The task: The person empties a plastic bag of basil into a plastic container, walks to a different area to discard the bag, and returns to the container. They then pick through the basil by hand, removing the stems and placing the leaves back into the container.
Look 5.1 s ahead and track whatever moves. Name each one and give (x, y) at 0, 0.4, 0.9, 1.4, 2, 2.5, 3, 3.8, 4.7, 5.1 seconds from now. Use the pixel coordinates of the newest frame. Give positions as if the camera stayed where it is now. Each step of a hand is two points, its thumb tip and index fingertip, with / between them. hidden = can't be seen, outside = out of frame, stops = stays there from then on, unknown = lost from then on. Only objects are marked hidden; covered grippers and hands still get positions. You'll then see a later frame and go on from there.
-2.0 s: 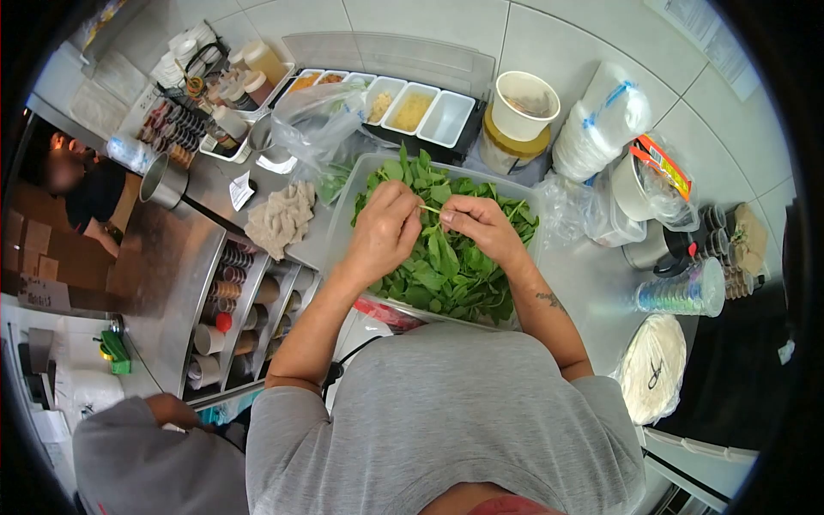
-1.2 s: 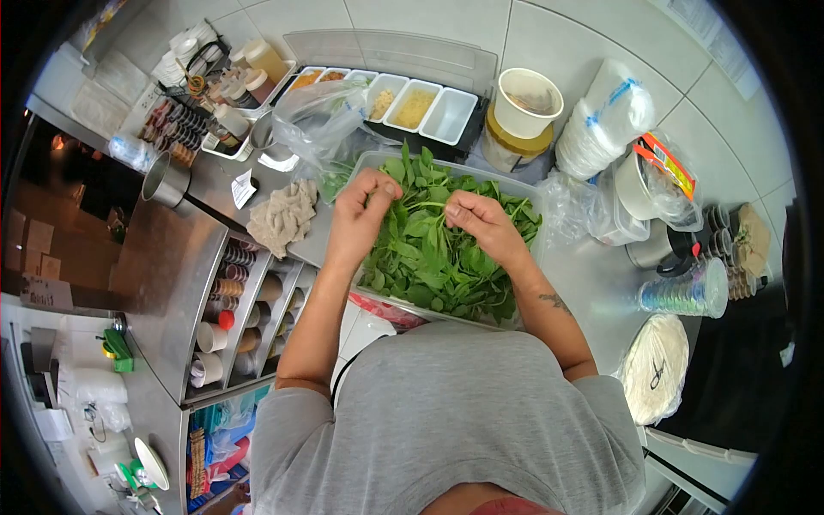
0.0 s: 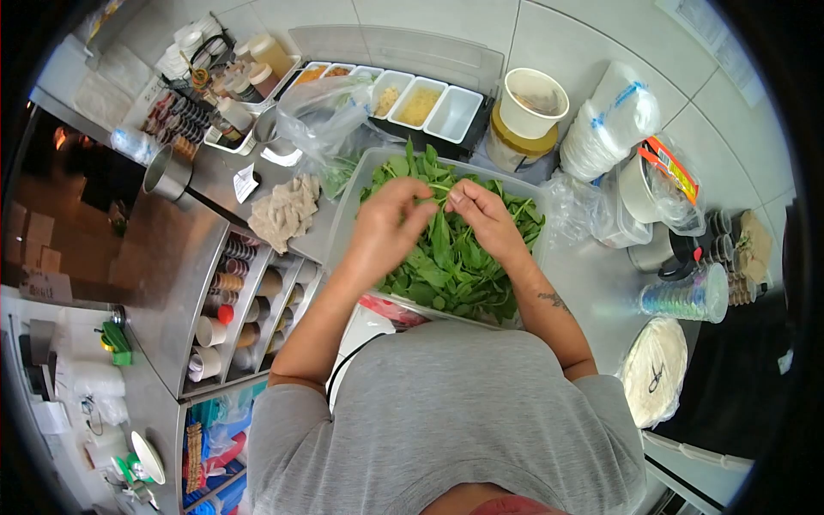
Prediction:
basil sprig with thick stem: (444, 192) (444, 193) (454, 177) (454, 193) (445, 289) (456, 274) hidden hidden hidden hidden
left hand: (424, 203)/(418, 199) (435, 207)/(437, 200) (401, 190)/(414, 181) (439, 219)/(443, 212) (320, 70)/(321, 63) (383, 136)/(374, 130) (418, 217)/(418, 216) (422, 213)/(424, 206) (385, 177)/(387, 173) (359, 175)/(370, 169)
right hand: (454, 194)/(451, 209) (454, 196)/(446, 210) (465, 180)/(450, 193) (455, 204)/(455, 189) (462, 297)/(449, 284) (474, 272)/(465, 264) (453, 211)/(454, 194) (479, 191)/(478, 193) (462, 210)/(469, 205) (471, 195)/(474, 198)

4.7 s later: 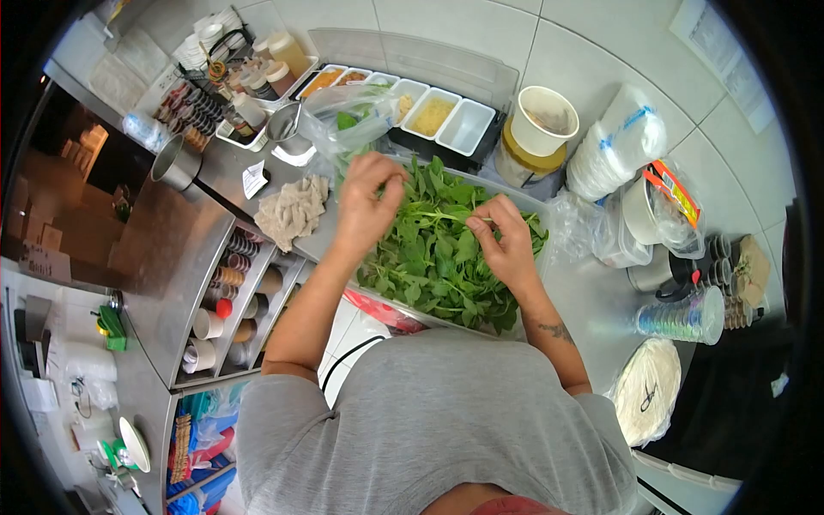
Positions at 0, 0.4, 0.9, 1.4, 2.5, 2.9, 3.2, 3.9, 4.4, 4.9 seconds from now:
leafy basil sprig: (466, 216) (472, 203) (461, 207) (452, 212) (450, 199) (449, 201) (449, 214) (311, 281) (193, 396) (243, 495)
handful of basil leaves: hidden hidden hidden hidden (369, 181) (344, 217) (322, 250) (282, 316) (219, 414) (255, 499)
left hand: (397, 184)/(399, 180) (371, 180)/(382, 175) (426, 213)/(430, 203) (441, 223)/(446, 212) (351, 162)/(352, 167) (441, 212)/(439, 199) (444, 222)/(445, 213) (264, 296)/(270, 287) (208, 405)/(197, 402) (240, 496)/(239, 494)
right hand: (470, 222)/(477, 217) (479, 208)/(481, 211) (481, 211)/(485, 209) (456, 224)/(456, 207) (461, 200)/(460, 193) (455, 205)/(453, 187) (454, 210)/(448, 185) (297, 248)/(283, 224) (176, 392)/(169, 386) (233, 489)/(233, 482)

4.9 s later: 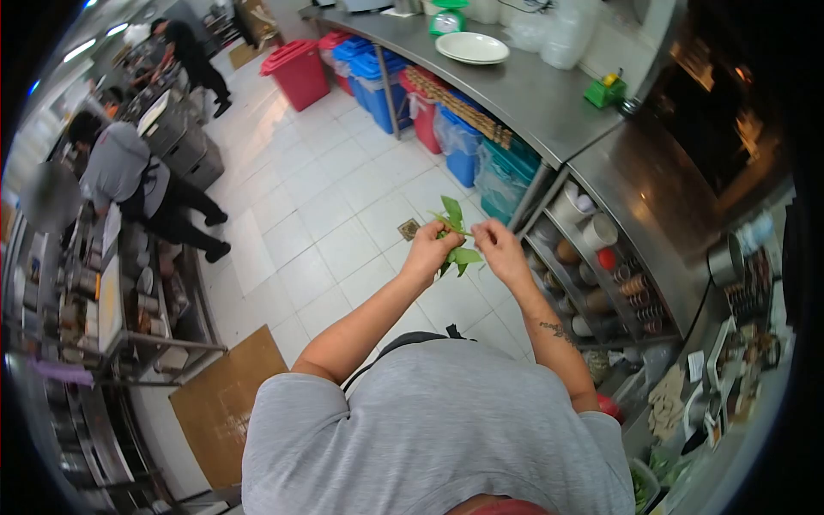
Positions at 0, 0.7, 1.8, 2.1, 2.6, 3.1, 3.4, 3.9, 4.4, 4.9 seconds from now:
leafy basil sprig: (457, 239) (300, 185) (211, 99) (209, 82) (220, 60) (245, 52) (246, 54) (254, 59) (266, 102) (264, 97)
handful of basil leaves: (451, 257) (297, 203) (209, 105) (207, 87) (214, 64) (223, 45) (240, 56) (249, 64) (219, 45) (205, 69)
left hand: (461, 238)/(462, 235) (295, 190)/(298, 188) (210, 98)/(211, 100) (209, 82)/(210, 83) (213, 59)/(215, 60) (225, 39)/(227, 40) (244, 50)/(246, 52) (253, 57)/(253, 59) (219, 39)/(218, 41) (208, 64)/(205, 64)
right hand: (472, 231)/(477, 230) (301, 175)/(304, 183) (213, 96)/(215, 100) (210, 80)/(212, 84) (222, 58)/(222, 61) (245, 53)/(245, 53) (244, 56)/(245, 57) (250, 62)/(250, 64) (263, 102)/(261, 106) (262, 95)/(262, 103)

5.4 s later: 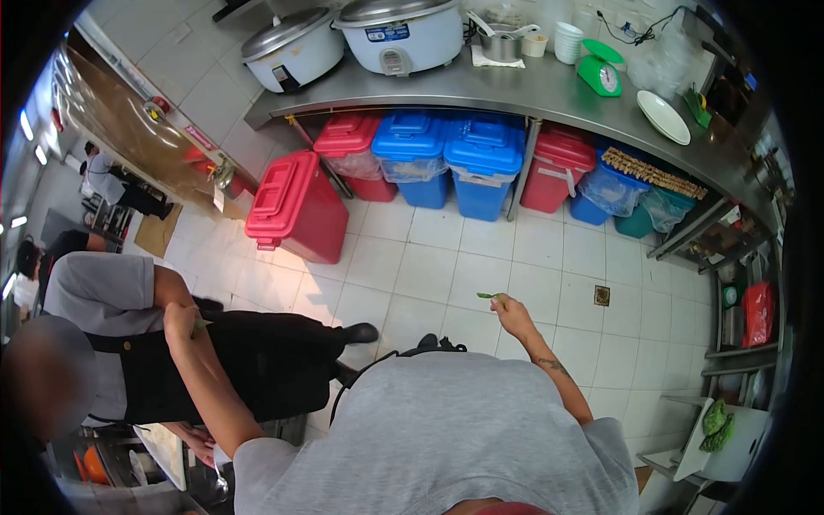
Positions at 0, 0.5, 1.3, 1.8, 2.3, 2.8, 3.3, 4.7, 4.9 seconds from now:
leafy basil sprig: (491, 296) (528, 315) (535, 332) (495, 305) (498, 308) (537, 304) (588, 322) (744, 341) (756, 321)
handful of basil leaves: (200, 324) (221, 308) (235, 288) (464, 322) (484, 323) (502, 325) (561, 326) hidden hidden
left hand: (198, 308)/(189, 311) (218, 293)/(208, 293) (229, 272)/(219, 274) (477, 309)/(478, 303) (480, 320)/(481, 315) (517, 311)/(516, 313) (579, 328)/(578, 326) (732, 333)/(732, 328) (728, 323)/(728, 319)
right hand: (493, 298)/(494, 308) (524, 316)/(530, 322) (537, 331)/(531, 341) (480, 312)/(475, 322) (488, 316)/(483, 327) (529, 312)/(523, 320) (580, 330)/(576, 338) (743, 345)/(741, 347) (755, 328)/(754, 324)

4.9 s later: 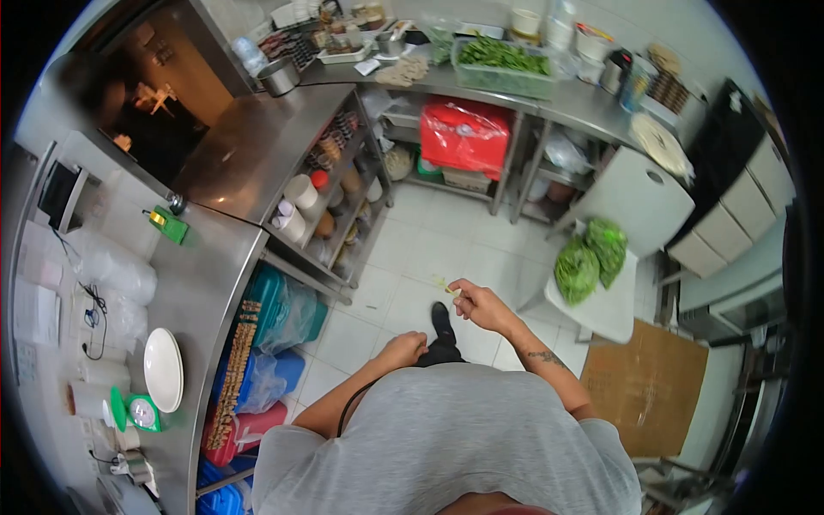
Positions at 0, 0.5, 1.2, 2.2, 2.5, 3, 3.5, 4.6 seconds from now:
white paper slip: hidden (231, 215) (231, 215) (231, 215) (231, 215) (231, 210) (216, 236) (216, 232)
left hand: (427, 351)/(421, 346) (383, 228)/(376, 230) (340, 214)/(308, 220) (283, 201)/(264, 212) (289, 201)/(262, 212) (255, 217)/(246, 227) (228, 246)/(218, 253) (225, 243)/(210, 239)
right hand: (457, 300)/(451, 294) (486, 85)/(483, 84) (482, 62)/(486, 51) (487, 59)/(487, 49) (493, 61)/(489, 54) (485, 43)/(484, 36) (467, 45)/(468, 43) (471, 47)/(471, 47)

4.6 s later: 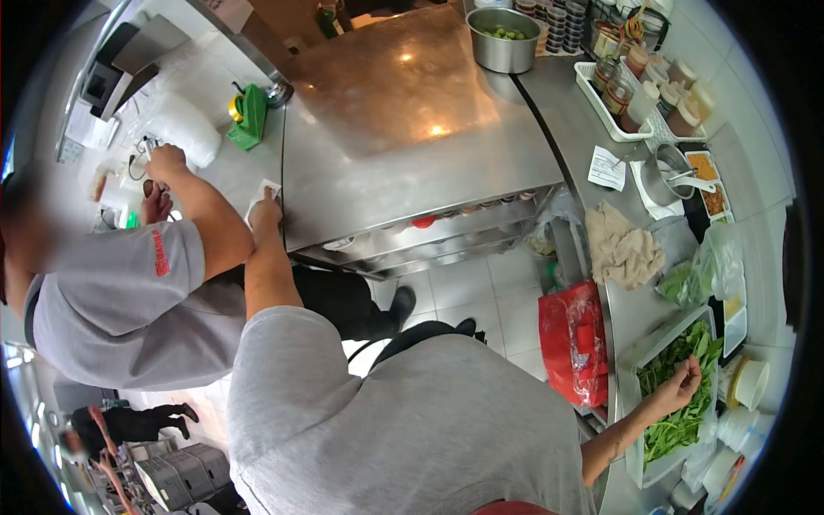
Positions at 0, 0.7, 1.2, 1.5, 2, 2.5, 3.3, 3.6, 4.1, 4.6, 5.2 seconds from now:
basil sprig with thin stem: hidden hidden hidden hidden hidden hidden (708, 404) (689, 416) (698, 408) (699, 409) (699, 415)
left hand: (271, 208)/(265, 184) (271, 204)/(266, 196) (255, 169)/(251, 163) (439, 160)/(439, 158) (747, 293)/(743, 265) (677, 378)/(691, 361) (726, 407)/(735, 400) (691, 409)/(706, 395) (705, 380)/(713, 377) (699, 377)/(708, 375) (695, 412)/(699, 411)
right hand: (687, 365)/(691, 359) (691, 365)/(693, 359) (688, 363)/(693, 358) (692, 373)/(694, 371) (685, 468)/(692, 464) (679, 450)/(700, 441) (698, 415)/(707, 399) (689, 426)/(699, 412) (698, 415)/(700, 411) (699, 416)/(698, 419) (698, 421)/(699, 422)

